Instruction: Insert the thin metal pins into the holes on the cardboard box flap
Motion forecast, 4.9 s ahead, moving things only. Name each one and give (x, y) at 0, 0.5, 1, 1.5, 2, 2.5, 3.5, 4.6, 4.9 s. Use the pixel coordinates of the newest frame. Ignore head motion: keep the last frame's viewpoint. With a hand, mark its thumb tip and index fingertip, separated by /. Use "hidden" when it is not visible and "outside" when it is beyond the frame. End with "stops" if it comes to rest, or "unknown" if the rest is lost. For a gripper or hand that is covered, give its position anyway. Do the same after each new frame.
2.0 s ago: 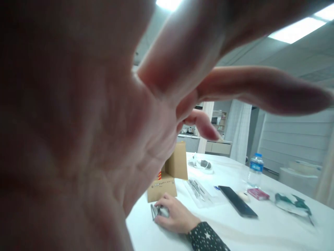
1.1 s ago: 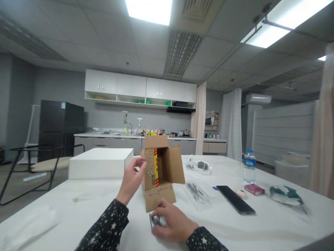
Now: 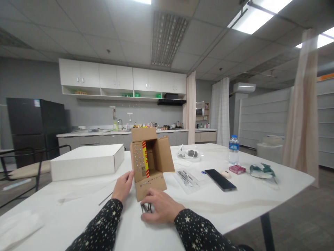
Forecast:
thin metal pin: hidden hidden hidden hidden hidden hidden (132, 211) (142, 188) (145, 185)
right hand: (142, 220)/(141, 206) (141, 219)/(137, 206) (137, 215)/(138, 209) (137, 207)/(140, 208) (142, 191)/(140, 194) (142, 191)/(140, 192) (137, 205)/(138, 206) (147, 190)/(144, 190) (151, 186)/(147, 185)

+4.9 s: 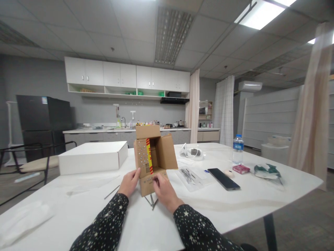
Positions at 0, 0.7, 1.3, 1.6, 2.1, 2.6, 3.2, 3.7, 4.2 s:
thin metal pin: (150, 181) (152, 179) (149, 179) (149, 178) (150, 176) (150, 174) hidden hidden hidden
right hand: (156, 182)/(152, 181) (158, 179)/(155, 177) (154, 180)/(150, 177) (154, 180)/(150, 176) (156, 178)/(152, 176) (156, 179)/(151, 174) (159, 182)/(154, 181) (150, 202)/(150, 196) (148, 210)/(149, 200)

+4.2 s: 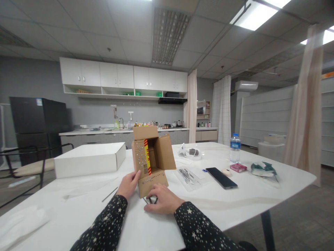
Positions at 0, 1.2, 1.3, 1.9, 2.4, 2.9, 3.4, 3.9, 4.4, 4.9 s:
right hand: (145, 211)/(147, 201) (153, 200)/(149, 200) (154, 200)/(149, 200) (152, 200)/(153, 200) (152, 199)/(152, 200) (150, 202)/(152, 201) (148, 204)/(153, 200) (153, 202)/(154, 201) stops

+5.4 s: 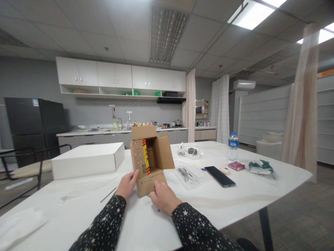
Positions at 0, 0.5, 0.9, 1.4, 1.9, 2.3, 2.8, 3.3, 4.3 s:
thin metal pin: (148, 197) (151, 189) (153, 182) (151, 181) (151, 179) (149, 180) (149, 180) (149, 179) (146, 180)
right hand: (155, 193)/(154, 189) (155, 192)/(154, 189) (157, 183)/(154, 182) (156, 185)/(152, 183) (156, 181)/(153, 181) (154, 182)/(150, 182) (154, 182)/(149, 181) (155, 180)/(150, 178) (151, 182)/(148, 178)

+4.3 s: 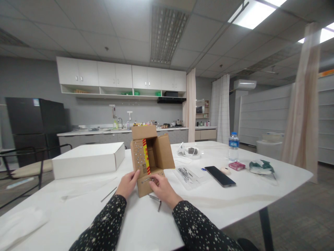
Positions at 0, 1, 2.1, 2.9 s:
right hand: (151, 182)/(148, 178) (155, 177)/(154, 176) (154, 177)/(151, 177) (153, 181)/(148, 178)

